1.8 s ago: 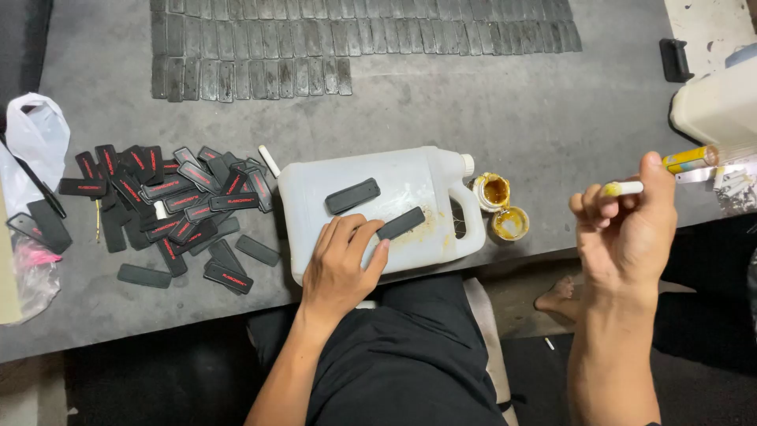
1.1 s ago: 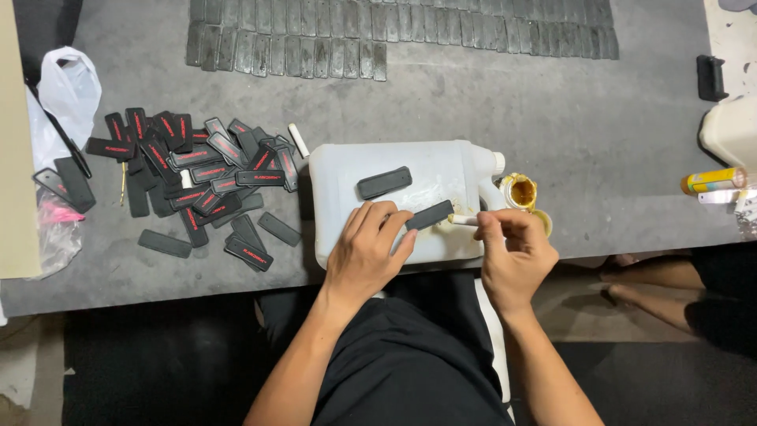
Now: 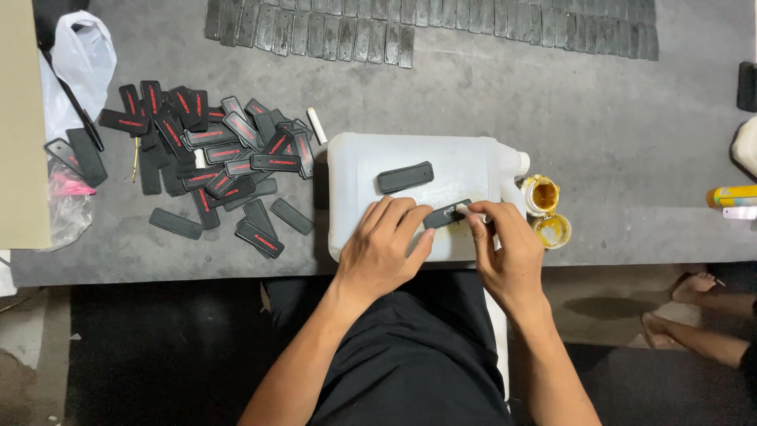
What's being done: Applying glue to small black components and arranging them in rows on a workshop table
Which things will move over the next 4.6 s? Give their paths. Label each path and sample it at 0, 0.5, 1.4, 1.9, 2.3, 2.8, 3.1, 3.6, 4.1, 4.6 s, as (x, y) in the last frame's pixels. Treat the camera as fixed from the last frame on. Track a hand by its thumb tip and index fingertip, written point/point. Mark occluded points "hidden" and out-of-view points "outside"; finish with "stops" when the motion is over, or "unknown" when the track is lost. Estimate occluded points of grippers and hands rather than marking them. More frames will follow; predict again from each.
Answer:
white glue applicator stick: (471, 212) (461, 217) (448, 218) (458, 220) (456, 221) (455, 221) (469, 213) (481, 202) (476, 207) (476, 214)
left hand: (433, 227)/(431, 210) (404, 210)/(425, 202) (402, 209)/(420, 200) (406, 210)/(422, 200) (407, 210)/(423, 200) (407, 211)/(423, 199) (410, 213)/(424, 202) stops
right hand: (474, 215)/(470, 205) (461, 216)/(460, 211) (442, 211)/(437, 209) (462, 220)/(457, 217) (458, 224)/(453, 219) (456, 222)/(454, 219) (474, 210)/(471, 207) (485, 194)/(482, 191) (481, 208)/(477, 203) (476, 219)/(473, 216)

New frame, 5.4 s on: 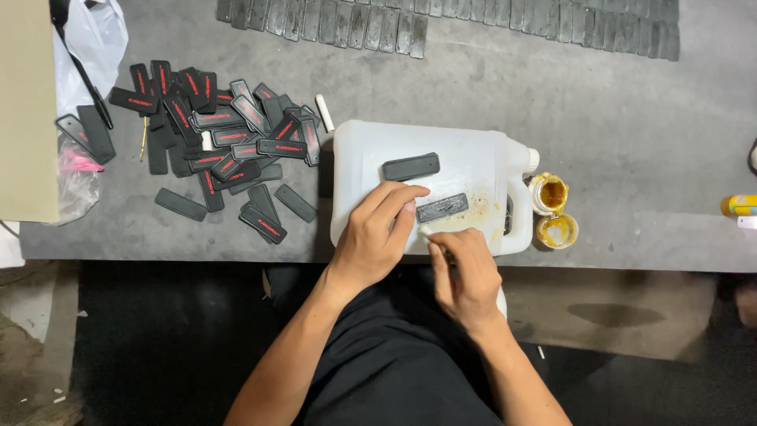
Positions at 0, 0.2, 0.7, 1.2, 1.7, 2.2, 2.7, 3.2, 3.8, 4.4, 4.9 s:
white glue applicator stick: (433, 238) (477, 222) (462, 259) (520, 249) (509, 193) (513, 138) (461, 56) (451, 56) (452, 58) (453, 62) (471, 54)
black rectangular rubber tag: (441, 208) (442, 208) (434, 216) (448, 213) (513, 148) (495, 102) (445, 37) stops
left hand: (408, 198)/(430, 190) (408, 198)/(429, 190) (418, 218)/(425, 196) (437, 233)/(429, 216) (509, 175)/(492, 153) (525, 118)/(479, 77) (390, 137)/(366, 111) (387, 139)/(362, 114) (386, 143)/(366, 120) (382, 140)/(368, 119) (390, 147)/(386, 126)
right hand: (432, 238)/(428, 235) (479, 225)/(476, 218) (463, 266)/(458, 257) (546, 243)/(524, 240) (509, 170)/(499, 163) (502, 110)/(497, 116) (450, 44)/(461, 48) (444, 42)/(445, 42) (448, 39)/(446, 42) (444, 46)/(446, 45) (461, 35)/(469, 33)

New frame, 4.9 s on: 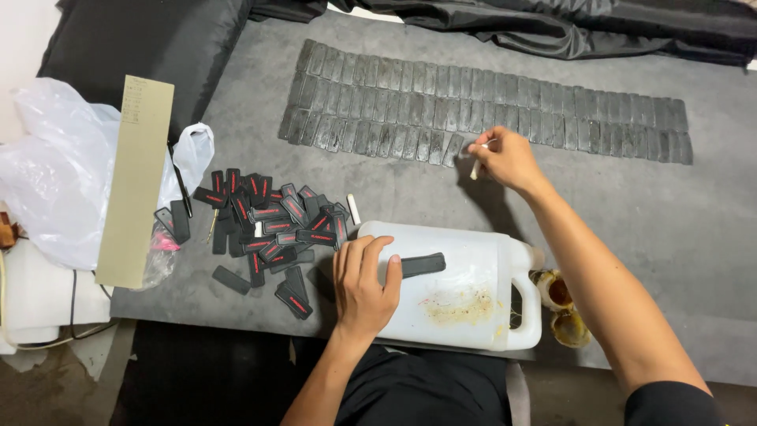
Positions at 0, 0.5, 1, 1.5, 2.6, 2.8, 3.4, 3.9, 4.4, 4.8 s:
white glue applicator stick: (478, 164) (520, 246) (597, 302) (574, 295) outside outside (455, 308) (467, 304) (435, 308) (471, 294)
black rectangular rubber tag: (419, 265) (420, 264) (452, 300) (455, 300) (450, 300) stops
left hand: (394, 255)/(391, 238) (416, 279)/(411, 258) (461, 319)/(449, 289) (450, 310)/(447, 293) (429, 314)/(430, 301) (428, 313)/(429, 301) (434, 315)/(427, 301) (429, 313)/(424, 302) (411, 307)/(419, 292) (423, 310)/(416, 301)
right hand: (469, 150)/(477, 147) (548, 233)/(544, 231) (605, 307)/(615, 302) (572, 292)/(578, 290) outside outside (459, 313)/(462, 304) (472, 306)/(471, 302) (436, 313)/(433, 309) (480, 297)/(478, 292)

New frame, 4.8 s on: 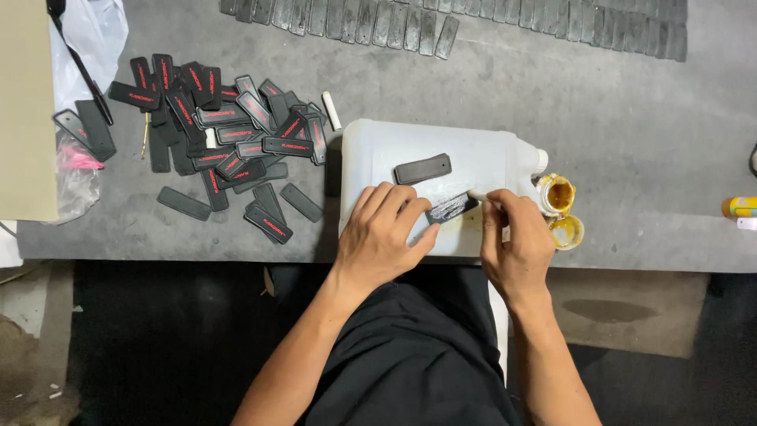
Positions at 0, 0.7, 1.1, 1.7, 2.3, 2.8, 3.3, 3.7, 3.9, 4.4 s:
white glue applicator stick: (483, 198) (485, 202) (486, 198) (488, 202) (479, 199) (488, 200) (477, 219) (464, 219) (443, 232) (447, 214)
left hand: (433, 218)/(426, 208) (437, 217)/(428, 211) (439, 218)/(429, 212) (440, 218)/(428, 213) (440, 219)/(428, 214) (438, 219)/(427, 213) (438, 220)/(428, 214) (417, 208)/(428, 200) (408, 204)/(425, 196) (411, 205)/(422, 194)
right hand: (493, 200)/(491, 195) (497, 205)/(491, 201) (490, 205)/(485, 196) (491, 205)/(483, 197) (477, 201)/(471, 193) (489, 203)/(484, 197) (474, 223)/(468, 215) (469, 220)/(462, 213) (440, 233)/(438, 226) (450, 215)/(446, 214)

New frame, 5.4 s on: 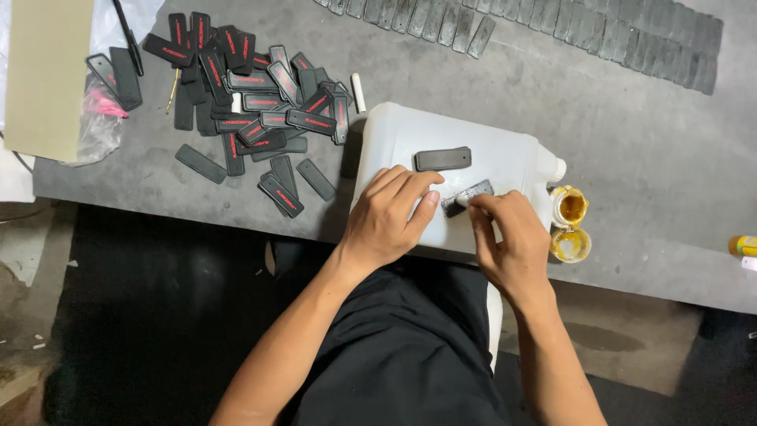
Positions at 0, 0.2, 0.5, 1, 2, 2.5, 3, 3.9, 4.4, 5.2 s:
white glue applicator stick: (472, 205) (457, 212) (458, 217) (469, 214) (476, 202) (485, 206) (467, 195) (462, 220) (486, 234) (448, 271)
black rectangular rubber tag: (467, 198) (468, 196) (466, 195) (468, 196) (440, 209) (441, 208) (439, 208) (440, 209) (444, 207) (462, 201)
left hand: (436, 192)/(443, 182) (437, 192)/(445, 182) (437, 192)/(443, 182) (438, 195)/(442, 184) (447, 204)/(447, 191) (418, 232)/(412, 208) (423, 225)/(414, 215) (425, 224)/(414, 216) (430, 223)/(417, 221) (442, 216)/(444, 204)
right hand: (477, 205)/(469, 205) (463, 213)/(458, 213) (460, 215)/(455, 215) (478, 216)/(471, 218) (480, 198)/(477, 198) (491, 206)/(493, 201) (467, 196)/(465, 194) (458, 222)/(456, 224) (494, 237)/(494, 233) (452, 241)/(442, 234)

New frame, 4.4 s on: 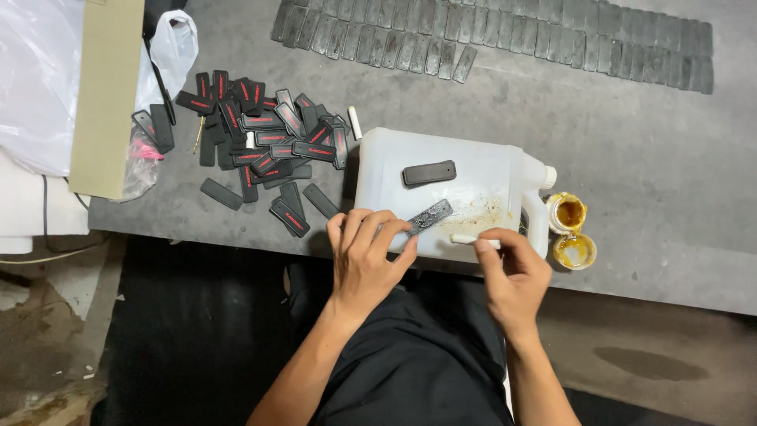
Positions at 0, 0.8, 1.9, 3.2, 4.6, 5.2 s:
white glue applicator stick: (473, 240) (443, 279) (513, 239) (480, 91) (486, 87) (508, 96)
black rectangular rubber tag: (429, 217) (444, 210) (513, 195) (476, 66) (478, 67) (496, 80)
left hand: (418, 233)/(405, 231) (427, 225)/(426, 213) (435, 229)/(431, 204) (426, 197)/(415, 174) stops
right hand: (481, 243)/(480, 238) (444, 250)/(436, 245) (520, 211)/(513, 213) (479, 77)/(480, 82) (490, 71)/(487, 69) (515, 80)/(514, 90)

